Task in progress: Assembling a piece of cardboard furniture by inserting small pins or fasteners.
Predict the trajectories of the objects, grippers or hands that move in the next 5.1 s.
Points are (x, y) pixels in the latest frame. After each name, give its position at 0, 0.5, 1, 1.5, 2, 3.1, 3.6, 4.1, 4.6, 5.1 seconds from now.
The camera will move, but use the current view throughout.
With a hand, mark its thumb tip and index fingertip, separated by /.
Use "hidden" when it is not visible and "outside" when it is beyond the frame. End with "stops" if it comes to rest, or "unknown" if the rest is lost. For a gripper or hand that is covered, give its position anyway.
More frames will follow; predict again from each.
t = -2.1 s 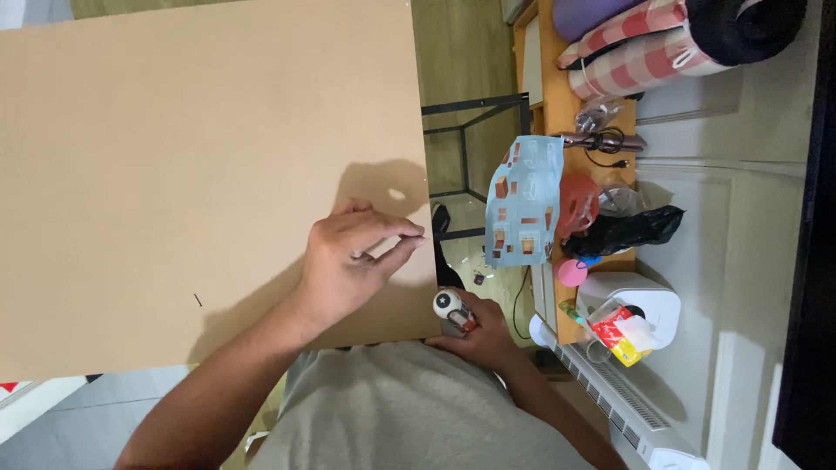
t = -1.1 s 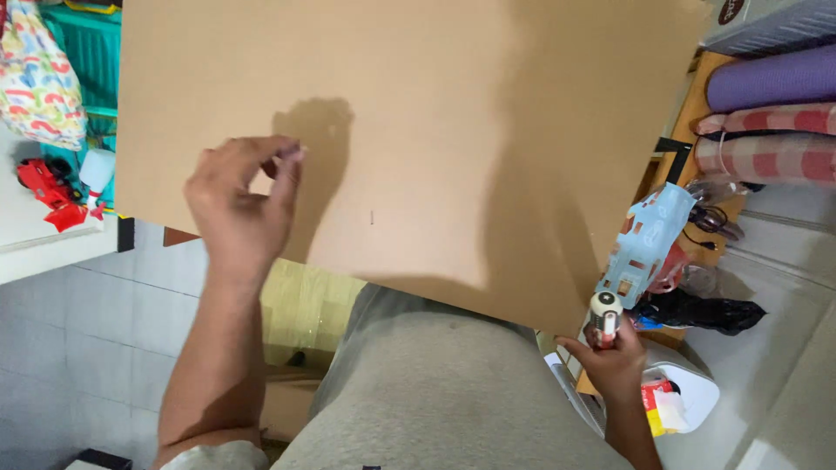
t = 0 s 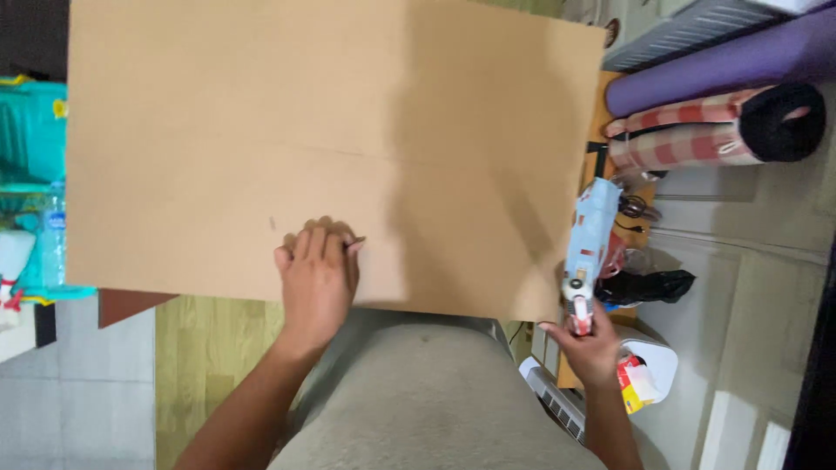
red and white screwdriver: (580, 303) (560, 304) (561, 299) (562, 300) (561, 301) (555, 305) (556, 305) (560, 305) (638, 209) (622, 207)
small metal nail: (358, 242) (430, 253) (504, 265) (547, 226) (589, 190) (579, 185) stops
left hand: (359, 247)/(347, 245) (472, 346)/(468, 347) (516, 270)/(513, 270) (554, 233)/(555, 227) (597, 194)/(605, 190) (589, 184)/(600, 182) (593, 184)/(607, 178) (587, 187)/(599, 173) (581, 189)/(600, 164) (579, 186)/(600, 157)
right hand: (545, 325)/(573, 297) (534, 326)/(557, 283) (537, 328)/(557, 279) (537, 328)/(559, 280) (537, 328)/(555, 281) (538, 330)/(549, 285) (540, 330)/(550, 284) (550, 329)/(555, 284) (640, 237)/(660, 205) (630, 237)/(650, 205)

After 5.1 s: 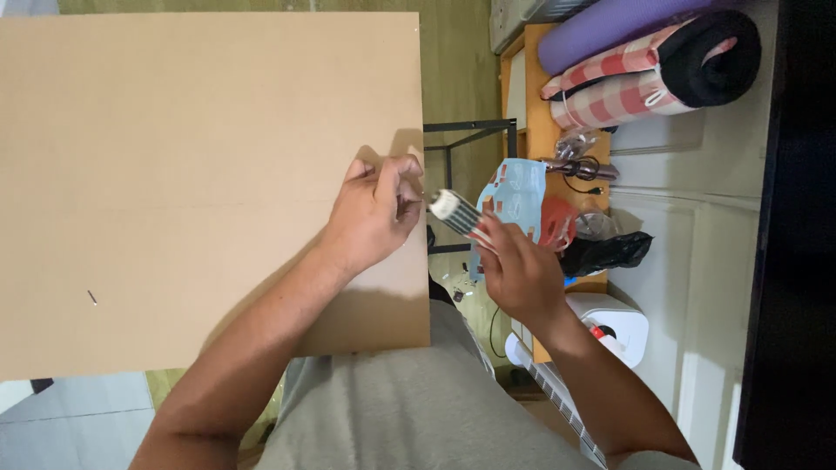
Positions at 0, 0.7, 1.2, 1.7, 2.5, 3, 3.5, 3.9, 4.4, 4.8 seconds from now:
red and white screwdriver: (461, 218) (446, 165) (450, 158) (450, 158) (458, 210) (465, 208) (453, 213) (457, 216) (500, 193) (477, 198)
left hand: (412, 202)/(413, 171) (418, 205)/(417, 177) (414, 206)/(415, 189) (418, 209)/(415, 201) stops
right hand: (480, 248)/(486, 214) (423, 208)/(444, 204) (420, 205)/(440, 191) (420, 205)/(439, 188) (469, 234)/(476, 206) (474, 235)/(484, 202) (469, 235)/(476, 204) (470, 233)/(478, 202) (500, 224)/(513, 190) (492, 226)/(496, 190)

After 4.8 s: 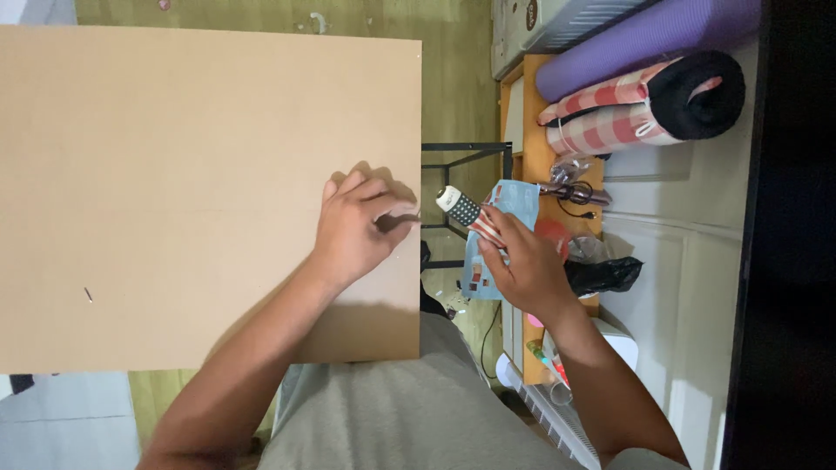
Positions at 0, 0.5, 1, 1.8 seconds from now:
red and white screwdriver: (469, 214) (463, 213) (462, 216) (443, 219)
left hand: (407, 226)/(409, 214) (428, 273)/(415, 236) stops
right hand: (483, 242)/(487, 207) (476, 240)/(477, 204) (473, 230)/(471, 197) (479, 233)/(475, 203)

